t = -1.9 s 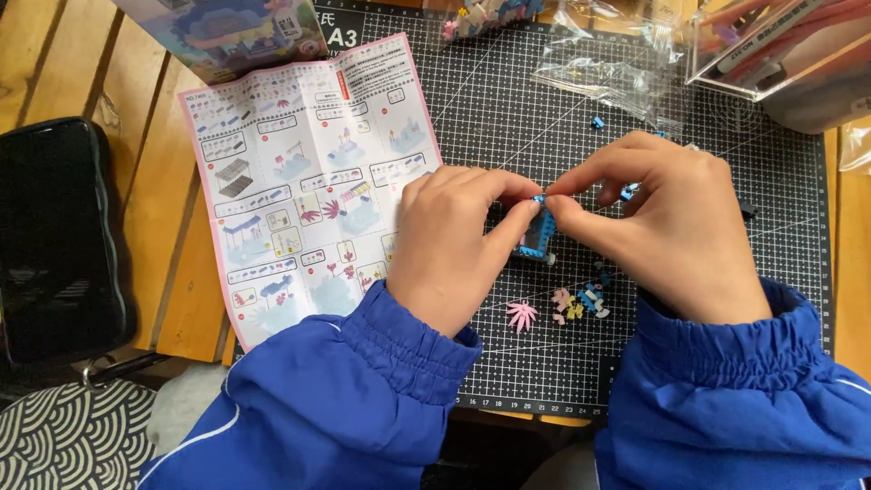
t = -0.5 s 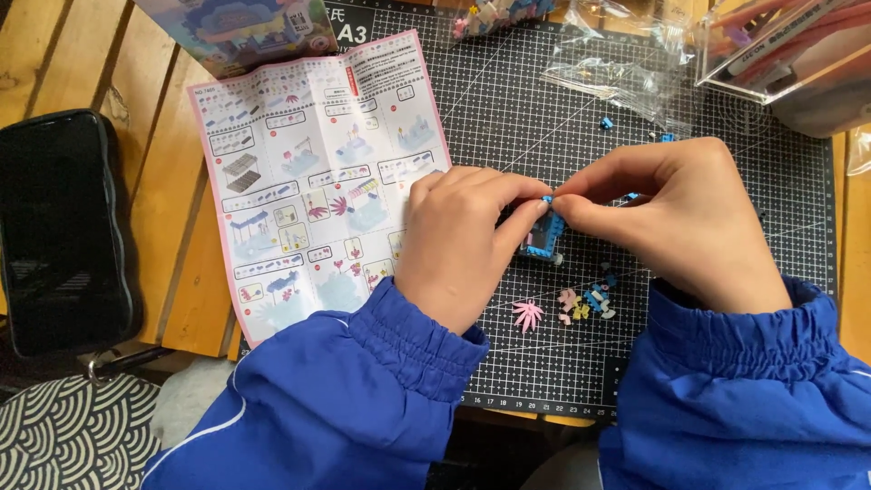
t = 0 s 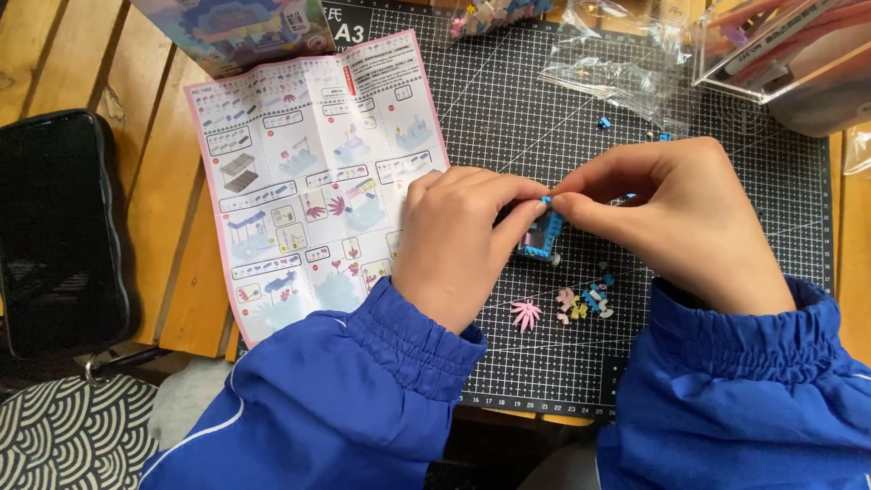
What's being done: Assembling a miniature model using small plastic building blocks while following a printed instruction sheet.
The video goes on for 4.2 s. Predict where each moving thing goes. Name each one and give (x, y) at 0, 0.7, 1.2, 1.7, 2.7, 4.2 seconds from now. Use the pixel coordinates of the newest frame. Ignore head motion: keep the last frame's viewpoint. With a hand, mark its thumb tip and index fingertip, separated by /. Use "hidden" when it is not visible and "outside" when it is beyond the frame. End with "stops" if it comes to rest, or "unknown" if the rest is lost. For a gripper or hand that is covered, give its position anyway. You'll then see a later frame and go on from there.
tiny blue brick: (547, 199) (547, 199) (547, 200) (548, 200) (550, 200) (578, 185)
right hand: (556, 199)/(558, 202) (557, 201)/(560, 203) (557, 202)/(556, 204) (555, 202)/(557, 202) (560, 203)/(558, 204) (587, 180)/(585, 191)

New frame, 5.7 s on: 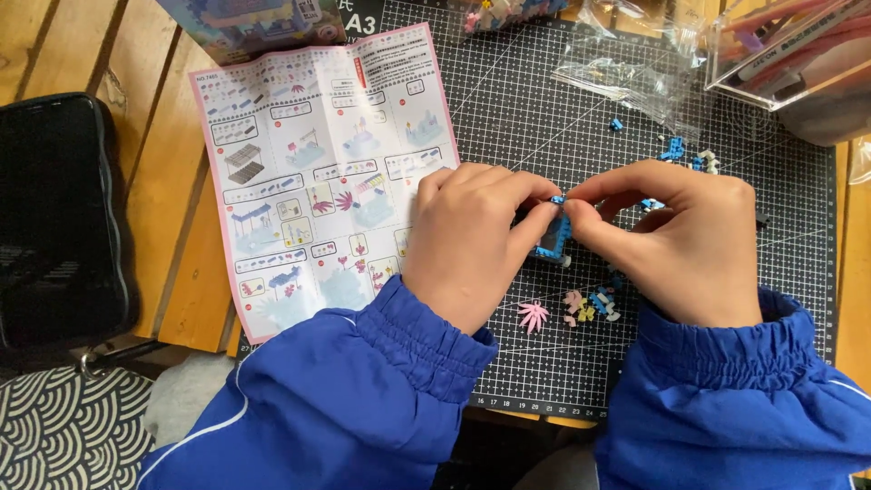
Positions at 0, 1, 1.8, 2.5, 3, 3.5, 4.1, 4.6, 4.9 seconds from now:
blue building-block model: (553, 233) (554, 233) (554, 233) (554, 235) (557, 235) (562, 230) (563, 232) (565, 237) (574, 234)
left hand: (552, 206)/(553, 199) (554, 208)/(553, 200) (554, 209)/(554, 200) (555, 208)/(554, 198) (558, 208)/(556, 198) (560, 209)/(563, 179) (561, 249)/(568, 219) (564, 254)/(557, 245) (566, 250)/(565, 238)
right hand: (571, 202)/(572, 202) (572, 200)/(572, 202) (578, 201)/(571, 203) (571, 204)/(571, 201) (574, 211)/(579, 199) (623, 212)/(606, 208) (598, 224)/(583, 201) (594, 225)/(582, 213) (626, 210)/(620, 210)

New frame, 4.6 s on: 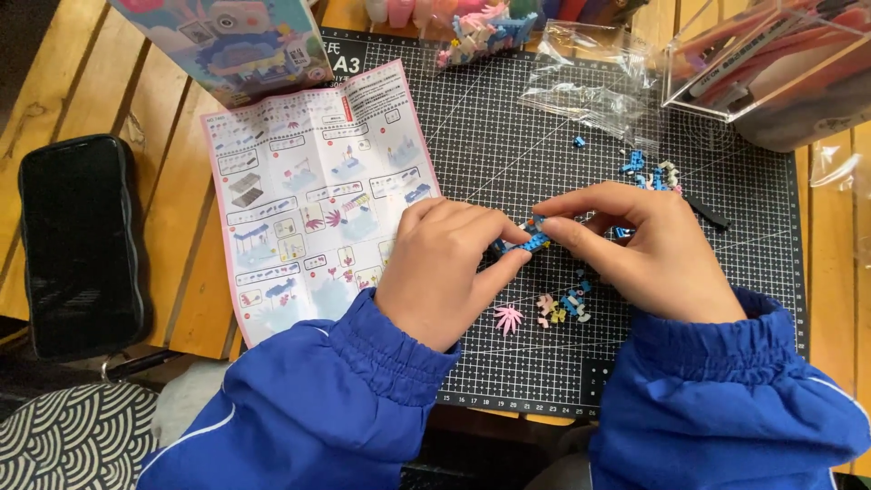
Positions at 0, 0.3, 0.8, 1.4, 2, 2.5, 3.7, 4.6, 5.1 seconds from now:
pink-bordered instruction sheet: (323, 199) (323, 199) (323, 199) (323, 199) (269, 180) (463, 200) (463, 255) (451, 252) (450, 250)
left hand: (525, 255)/(518, 247) (524, 251)/(523, 240) (528, 302)/(513, 236) (324, 271)/(186, 190) (205, 242)/(49, 146) (294, 258)/(222, 155) (308, 285)/(292, 190) (293, 286)/(286, 186) (293, 282)/(285, 185)
right hand: (547, 227)/(538, 218) (577, 213)/(573, 213) (599, 194)/(598, 205) (677, 235)/(667, 262) (622, 192)/(593, 249) (547, 242)/(547, 213) (536, 291)/(530, 244) (506, 302)/(500, 248) (507, 300)/(499, 245)

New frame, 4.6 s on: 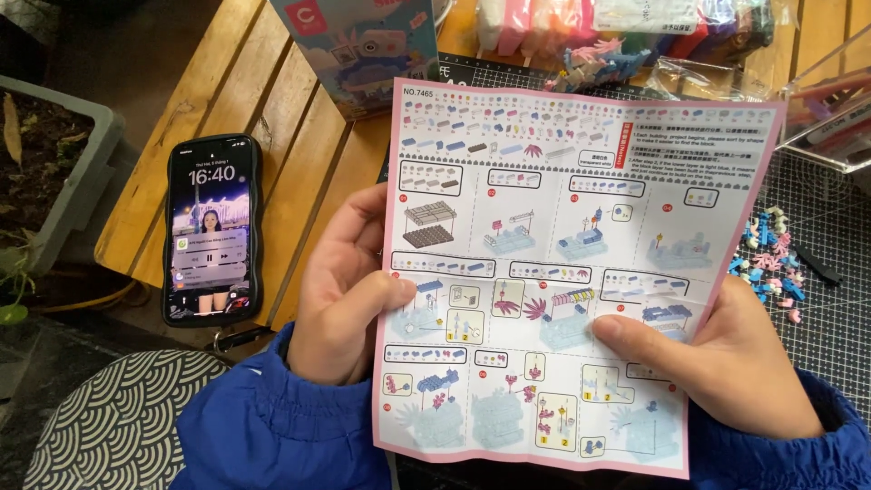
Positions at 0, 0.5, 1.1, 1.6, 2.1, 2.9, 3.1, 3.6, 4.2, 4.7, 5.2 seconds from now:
pink-bordered instruction sheet: (558, 272) (557, 271) (554, 269) (555, 273) (556, 273) (558, 273) (559, 272) (385, 204) (371, 213) (394, 227) (428, 227)
left hand: (406, 286)/(405, 193) (407, 283)/(405, 192) (401, 287)/(396, 190) (396, 301)/(394, 192) (396, 301)/(394, 193) (396, 301)/(394, 193) (397, 301)/(395, 193) (267, 260)/(243, 159) (268, 242)/(247, 165) (299, 248)/(281, 171) (302, 258)/(277, 170)
right hand: (601, 328)/(593, 273) (602, 327)/(592, 270) (635, 335)/(632, 286) (640, 343)/(634, 296) (640, 345)/(640, 304) (643, 345)/(635, 303) (642, 345)/(634, 300) (743, 281)/(734, 253) (731, 281)/(726, 274) (694, 328)/(685, 313) (673, 314)/(672, 311)

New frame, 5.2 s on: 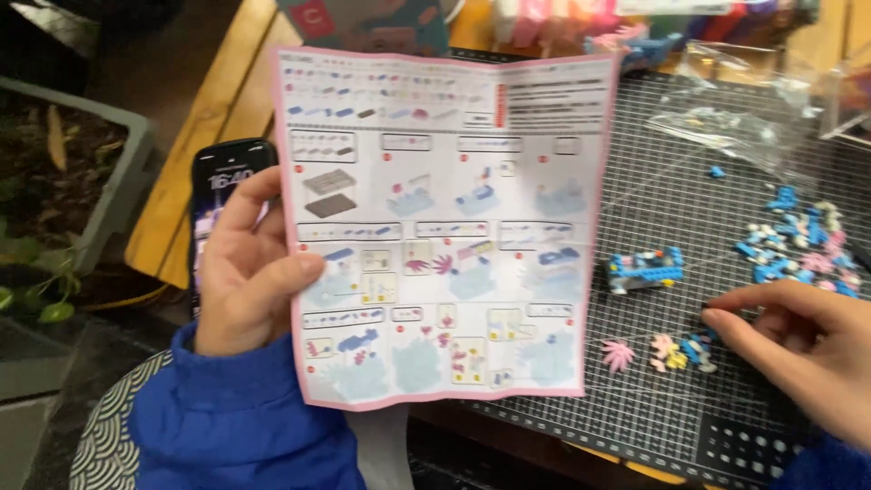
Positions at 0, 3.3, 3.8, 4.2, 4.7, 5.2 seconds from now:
pink-bordered instruction sheet: (444, 229) (459, 231) (453, 230) (433, 230) (441, 239) (467, 242)
left hand: (316, 261)/(293, 173) (300, 265)/(286, 176) (300, 264)/(290, 178) (326, 249)/(308, 183) (333, 262)/(315, 196) (353, 272)/(342, 203)

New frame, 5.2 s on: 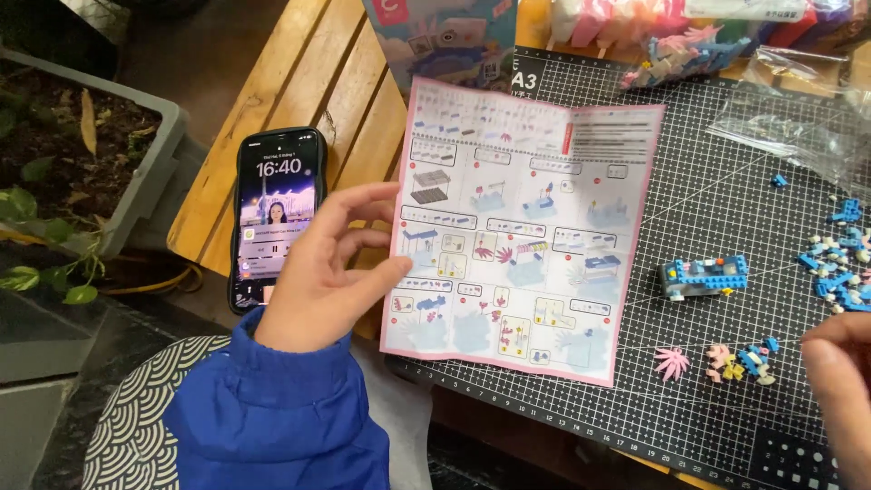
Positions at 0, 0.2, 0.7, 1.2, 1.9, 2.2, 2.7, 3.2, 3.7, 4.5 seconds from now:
tiny light-blue brick: hidden (745, 355) (647, 401) hidden hidden hidden (656, 376) (652, 373) stops
left hand: (407, 262)/(397, 191) (416, 270)/(404, 203) (624, 390)/(650, 362) (660, 399)/(676, 368) (646, 372)/(657, 351) (644, 373)/(654, 356) (647, 376)/(658, 367) (646, 378)/(650, 367) (643, 371)/(653, 362) (627, 373)/(644, 350)
right hand: (807, 342)/(804, 343) (751, 372)/(754, 348) (656, 411)/(651, 398) (682, 391)/(658, 378) (670, 393)/(659, 374) (666, 386)/(659, 372) (665, 388)/(655, 374) (654, 385)/(670, 358) (662, 381)/(656, 350) (660, 387)/(664, 356)

